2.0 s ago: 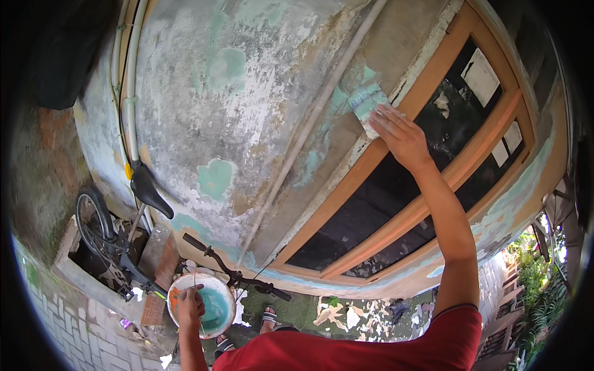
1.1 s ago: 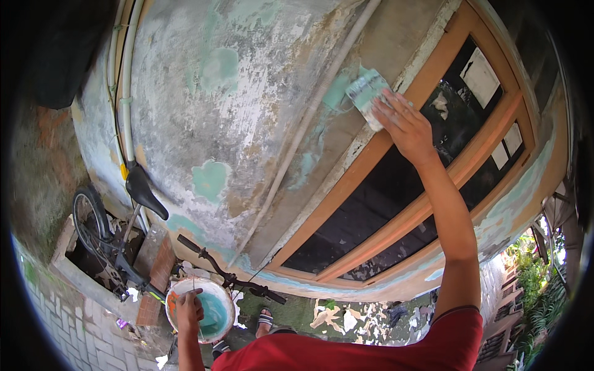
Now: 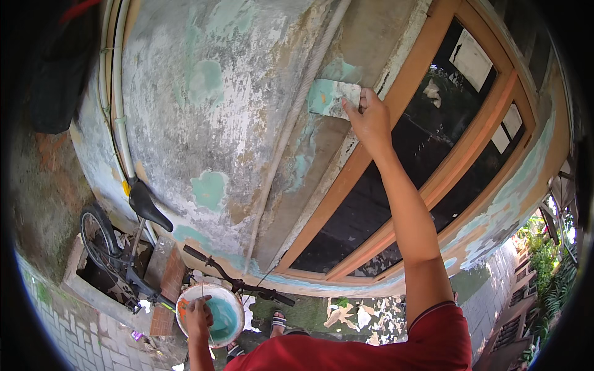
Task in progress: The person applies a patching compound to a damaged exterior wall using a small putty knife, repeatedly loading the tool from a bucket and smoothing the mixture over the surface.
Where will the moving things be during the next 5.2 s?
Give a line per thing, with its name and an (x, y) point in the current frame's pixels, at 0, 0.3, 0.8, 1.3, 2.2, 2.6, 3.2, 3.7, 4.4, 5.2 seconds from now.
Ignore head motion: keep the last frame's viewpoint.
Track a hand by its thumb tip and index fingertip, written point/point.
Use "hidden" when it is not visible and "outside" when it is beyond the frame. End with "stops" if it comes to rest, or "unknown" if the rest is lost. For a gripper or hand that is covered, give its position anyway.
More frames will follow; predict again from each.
flat putty knife: (334, 99) (384, 90) (363, 72) (341, 99) (380, 57) (339, 105) (346, 115) (328, 149) (342, 118) (286, 212)
right hand: (344, 102)/(356, 99) (393, 94)/(398, 95) (377, 74)/(388, 75) (354, 97)/(363, 92) (391, 59)/(400, 57) (349, 103)/(355, 91) (356, 110)/(358, 97) (344, 143)/(349, 132) (355, 113)/(361, 103) (292, 214)/(299, 206)

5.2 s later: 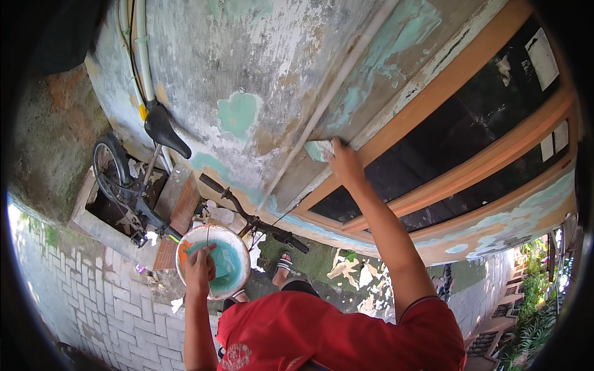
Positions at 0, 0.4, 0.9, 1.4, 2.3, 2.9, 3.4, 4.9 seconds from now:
white bucket of teal patching compound: (218, 260) (218, 260) (221, 254) (223, 252) (235, 247) (220, 233) (224, 236) (222, 242)
flat putty knife: (320, 150) (343, 135) (263, 233) hidden hidden (254, 220) (319, 183) (338, 128)
right hand: (327, 154)/(336, 146) (350, 141)/(359, 135) (273, 230)/(273, 221) (219, 238)/(219, 236) (234, 225)/(234, 218) (264, 213)/(263, 219) (329, 183)/(328, 187) (353, 130)/(354, 129)

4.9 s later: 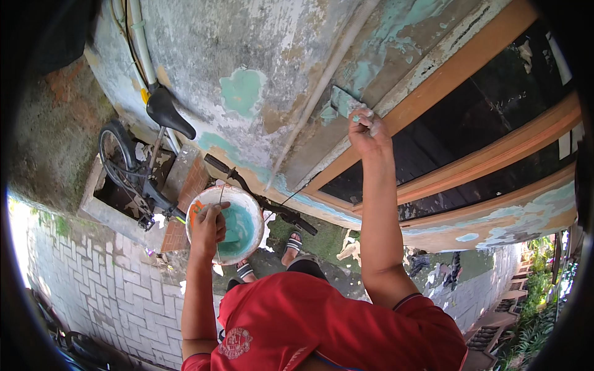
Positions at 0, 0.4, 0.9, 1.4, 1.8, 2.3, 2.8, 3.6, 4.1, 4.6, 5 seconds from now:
white bucket of teal patching compound: (226, 224) (229, 229) (232, 231) (233, 232) (231, 232) (227, 231) (229, 234) (234, 232) (233, 233) (230, 234) (228, 239)
flat putty knife: (350, 106) (338, 132) (352, 103) (339, 135) (343, 109) (332, 152) (324, 131) (324, 131) (362, 99) (341, 137) (341, 119)
left hand: (217, 207)/(228, 206) (220, 210)/(231, 210) (221, 212)/(231, 210) (224, 213)/(234, 212) (221, 213)/(231, 213) (218, 215)/(228, 213) (218, 216)/(228, 215) (223, 214)/(234, 213) (225, 214)/(235, 213) (221, 217)/(231, 216) (218, 221)/(228, 220)
right hand: (366, 108)/(367, 108) (352, 136)/(352, 137) (372, 101)/(369, 97) (355, 139)/(353, 140) (360, 105)/(353, 104) (341, 156)/(341, 157) (334, 132)/(336, 128) (335, 132)/(335, 130) (383, 105)/(377, 103) (335, 148)/(336, 140) (336, 128)/(337, 123)

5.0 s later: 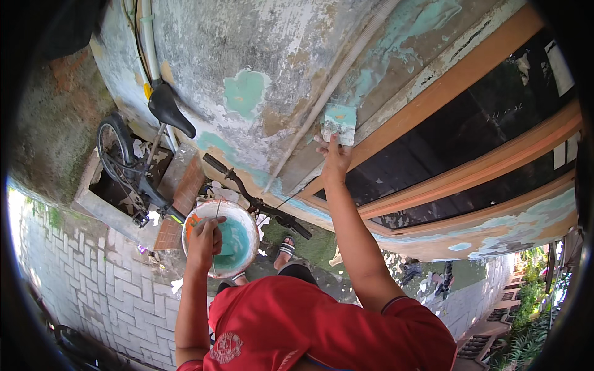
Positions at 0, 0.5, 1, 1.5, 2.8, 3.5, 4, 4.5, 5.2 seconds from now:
white bucket of teal patching compound: (223, 238) (220, 243) (219, 246) (218, 246) (221, 245) (224, 236) (236, 230) (244, 230) (232, 219)
flat putty knife: (340, 124) (321, 149) (320, 160) (323, 162) (319, 153) (235, 233) hidden hidden (262, 212)
left hand: (214, 220)/(224, 220) (209, 227)/(219, 226) (208, 231)/(218, 230) (205, 235)/(216, 233) (208, 232)/(220, 232) (218, 217)/(230, 217) (235, 211)/(247, 214) (240, 209)/(253, 211) (223, 199)/(235, 200)
right hand: (334, 133)/(335, 129) (317, 155)/(319, 152) (319, 169)/(321, 164) (322, 170)/(323, 168) (322, 165)/(325, 164) (243, 236)/(246, 231) (225, 227)/(226, 225) (241, 224)/(242, 222) (277, 211)/(272, 214)

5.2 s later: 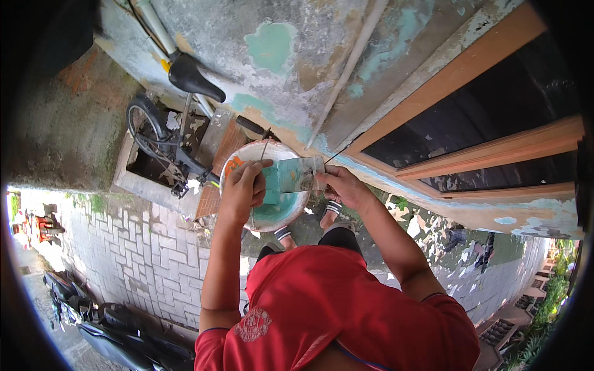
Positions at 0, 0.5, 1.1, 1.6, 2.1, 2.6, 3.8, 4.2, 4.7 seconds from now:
white bucket of teal patching compound: (267, 186) (266, 189) (275, 186) (265, 168) (263, 158) (261, 162) (256, 169) (253, 172) (252, 173)
flat putty knife: (302, 174) (352, 131) (352, 123) (358, 115) (362, 118) (362, 112) (340, 115) (344, 118) (340, 120)
left hand: (256, 165)/(270, 164) (246, 168)/(259, 169) (230, 173)/(240, 169) (223, 149)/(233, 148) (222, 139)/(234, 139) (222, 143)/(233, 144) (216, 151)/(227, 150) (214, 155)/(224, 154) (215, 155)/(226, 155)
right hand: (319, 174)/(314, 176) (367, 137)/(365, 140) (360, 127)/(362, 130) (369, 122)/(369, 124) (371, 125)/(372, 127) (375, 121)/(376, 124) (349, 120)/(351, 121) (356, 124)/(357, 127) (349, 126)/(351, 127)

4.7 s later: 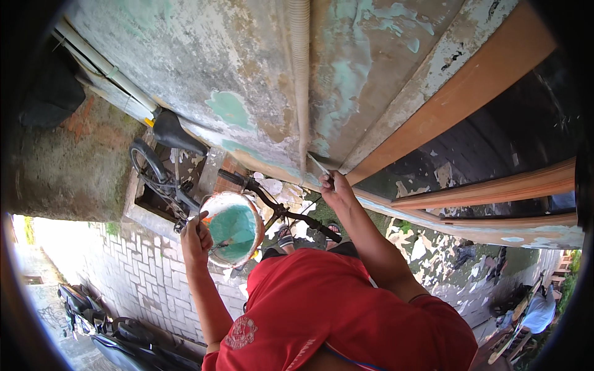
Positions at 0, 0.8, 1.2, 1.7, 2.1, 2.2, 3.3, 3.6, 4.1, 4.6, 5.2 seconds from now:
white bucket of teal patching compound: (229, 229) (223, 229) (219, 229) (211, 237) (210, 256) (211, 264) (200, 298) (204, 293) (211, 308) (213, 302) (214, 302)
flat putty knife: (319, 165) (339, 153) (331, 158) (349, 189) (325, 203) (310, 199) (271, 123) (264, 138) (263, 135) (261, 131) (317, 190)
left hand: (195, 216)/(207, 214) (194, 218)/(206, 214) (195, 217)/(207, 214) (196, 225)/(206, 222) (190, 248)/(200, 243) (189, 259)/(199, 253) (179, 302)/(185, 296) (182, 299)/(188, 292) (192, 307)/(197, 301) (194, 306)/(199, 300) (196, 295)/(201, 290)
right hand: (329, 170)/(331, 172) (354, 158)/(353, 161) (348, 157)/(346, 161) (359, 201)/(358, 200) (330, 217)/(335, 211) (317, 209)/(322, 204) (283, 136)/(282, 132) (276, 146)/(274, 142) (277, 141)/(276, 137) (272, 133)/(270, 130) (327, 202)/(335, 197)

